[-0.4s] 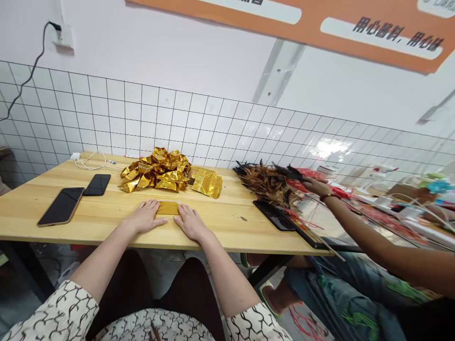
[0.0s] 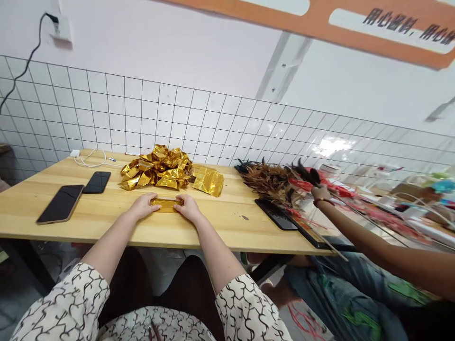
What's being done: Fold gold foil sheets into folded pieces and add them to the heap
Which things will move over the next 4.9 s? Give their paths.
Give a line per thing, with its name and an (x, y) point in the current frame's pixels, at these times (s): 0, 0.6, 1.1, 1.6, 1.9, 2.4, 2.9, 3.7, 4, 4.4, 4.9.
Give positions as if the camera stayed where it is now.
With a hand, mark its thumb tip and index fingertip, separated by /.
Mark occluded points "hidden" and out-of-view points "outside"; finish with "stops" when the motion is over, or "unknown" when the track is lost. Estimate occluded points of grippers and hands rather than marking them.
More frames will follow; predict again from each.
left hand: (160, 205)/(160, 197) (159, 207)/(159, 195) (156, 206)/(159, 193) (155, 206)/(155, 207) (154, 207)/(155, 209) (162, 204)/(154, 211) (161, 206)/(157, 209) (155, 211)/(162, 214) (160, 212)/(164, 215) (161, 208)/(160, 212) (152, 206)/(152, 197)
right hand: (173, 204)/(173, 197) (180, 207)/(173, 196) (177, 207)/(172, 195) (178, 209)/(175, 206) (178, 210)/(175, 210) (168, 206)/(169, 211) (160, 213)/(160, 213) (179, 211)/(177, 216) (166, 211)/(170, 215) (177, 210)/(179, 216) (174, 210)/(178, 206)

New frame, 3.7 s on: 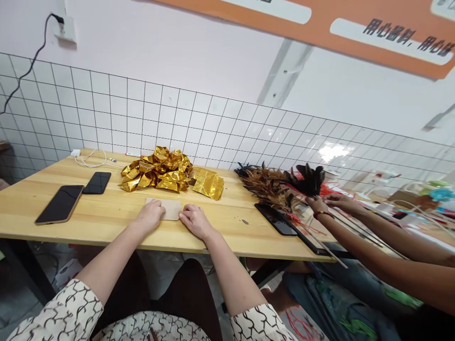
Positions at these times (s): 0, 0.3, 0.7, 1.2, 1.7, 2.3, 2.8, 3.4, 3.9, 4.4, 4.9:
left hand: (155, 213)/(161, 216) (159, 214)/(164, 217) (160, 210)/(159, 214) (151, 207)/(152, 199) (150, 207)/(154, 196) (150, 207)/(150, 200) (149, 206)/(150, 206) (149, 207)/(155, 206) (162, 213)/(164, 215) (156, 207)/(154, 214) (150, 205)/(148, 210)
right hand: (178, 213)/(176, 218) (166, 213)/(169, 217) (176, 212)/(178, 218) (173, 212)/(177, 208) (175, 211)/(173, 200) (175, 211)/(175, 204) (174, 211)/(172, 204) (174, 212)/(171, 206) (169, 211)/(166, 206) (174, 211)/(169, 210) (175, 212)/(177, 217)

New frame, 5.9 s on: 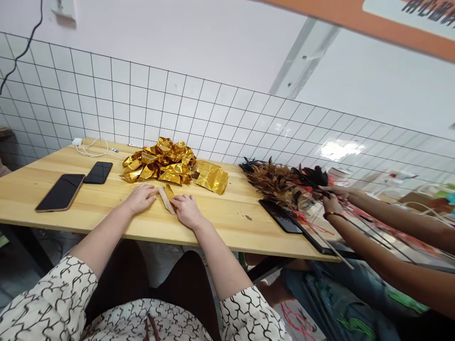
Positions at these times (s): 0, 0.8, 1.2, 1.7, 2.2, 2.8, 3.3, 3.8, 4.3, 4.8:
left hand: (155, 197)/(160, 192) (161, 200)/(166, 194) (163, 203)/(164, 205) (167, 204)/(168, 203) (165, 204)/(164, 204) (179, 214)/(180, 201) (178, 214)/(180, 198) (164, 212)/(165, 198) (161, 209)/(160, 196) (158, 202)/(160, 201)
right hand: (174, 207)/(166, 206) (171, 204)/(167, 202) (167, 201)/(169, 202) (166, 203)/(165, 202) (176, 209)/(177, 199) (182, 210)/(183, 200) (165, 205)/(167, 194) (166, 206)/(170, 196) (174, 207)/(179, 198) (156, 203)/(155, 197)

